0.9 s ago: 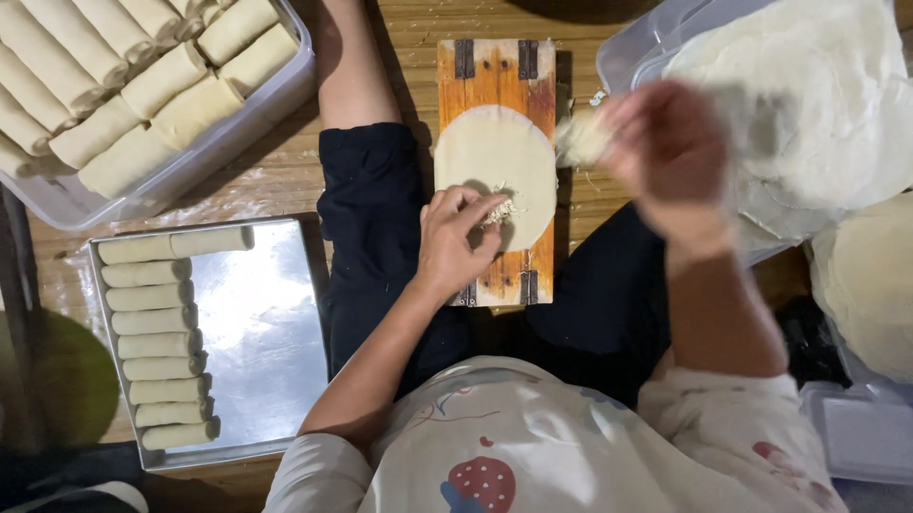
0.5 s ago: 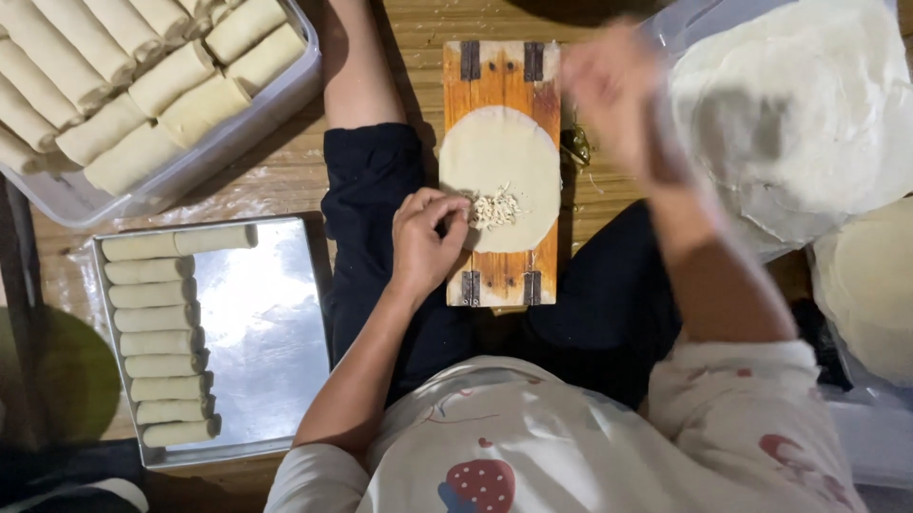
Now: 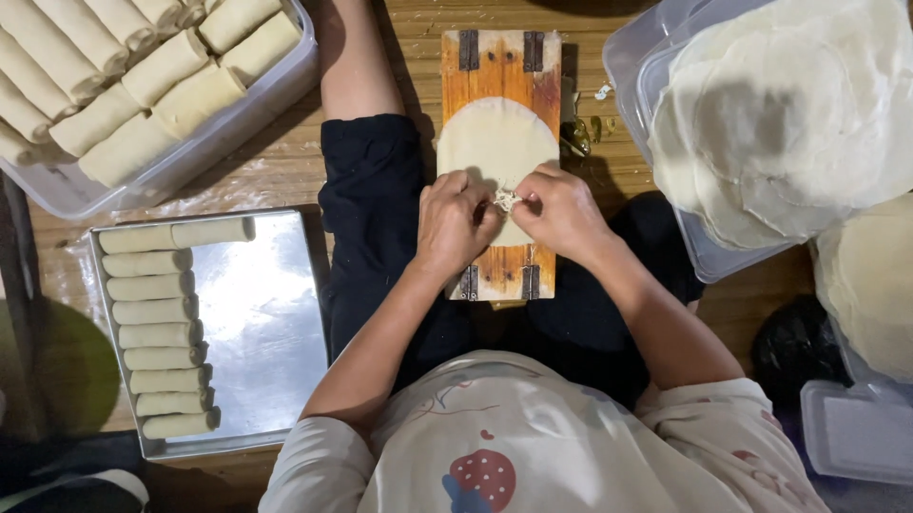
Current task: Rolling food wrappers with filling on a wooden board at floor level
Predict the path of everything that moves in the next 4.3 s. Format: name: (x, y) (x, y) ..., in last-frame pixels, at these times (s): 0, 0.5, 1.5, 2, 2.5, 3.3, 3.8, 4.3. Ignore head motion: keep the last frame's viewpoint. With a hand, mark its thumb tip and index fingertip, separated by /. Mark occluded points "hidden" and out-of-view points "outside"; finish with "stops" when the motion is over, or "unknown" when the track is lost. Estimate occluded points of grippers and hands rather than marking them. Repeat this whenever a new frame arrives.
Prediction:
small mound of shredded filling: (504, 200) (487, 209) (497, 214) (494, 210) (498, 200) (498, 200) (493, 204) (504, 206)
pinch of shredded filling: hidden hidden hidden hidden outside (526, 46) (502, 201) hidden
left hand: (492, 207)/(490, 203) (477, 223)/(476, 198) (481, 235)/(486, 204) (497, 227)/(489, 212) (482, 194)/(479, 183) (462, 189)/(462, 181) (468, 205)/(471, 202) (496, 224)/(495, 193)
right hand: (518, 205)/(519, 201) (507, 211)/(501, 203) (503, 229)/(499, 197) (513, 213)/(508, 209) outside (542, 41)/(535, 38) (511, 207)/(507, 204) (510, 221)/(507, 194)

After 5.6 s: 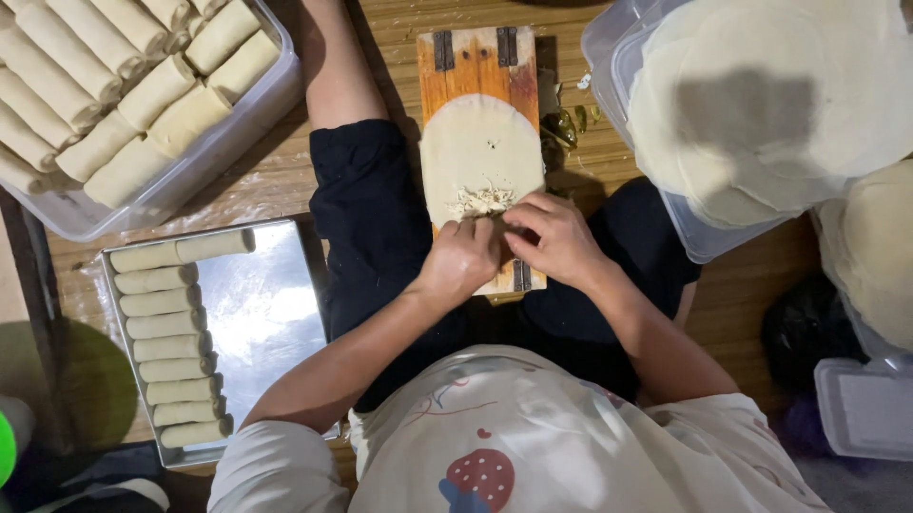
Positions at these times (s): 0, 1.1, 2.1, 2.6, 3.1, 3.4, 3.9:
round pale dough wrapper: (482, 165) (481, 154) (477, 144) (481, 155) (462, 158) stops
left hand: (483, 229)/(488, 232) (459, 191)/(461, 189) (521, 265)/(504, 198) (521, 235)/(513, 196) (485, 264)/(491, 188) (494, 235)/(512, 188) (504, 234)/(491, 189)
right hand: (507, 235)/(504, 221) (508, 200)/(508, 190) (497, 181)/(478, 189) (524, 256)/(524, 234) (497, 274)/(526, 232) (492, 274)/(524, 233) (531, 257)/(549, 214)

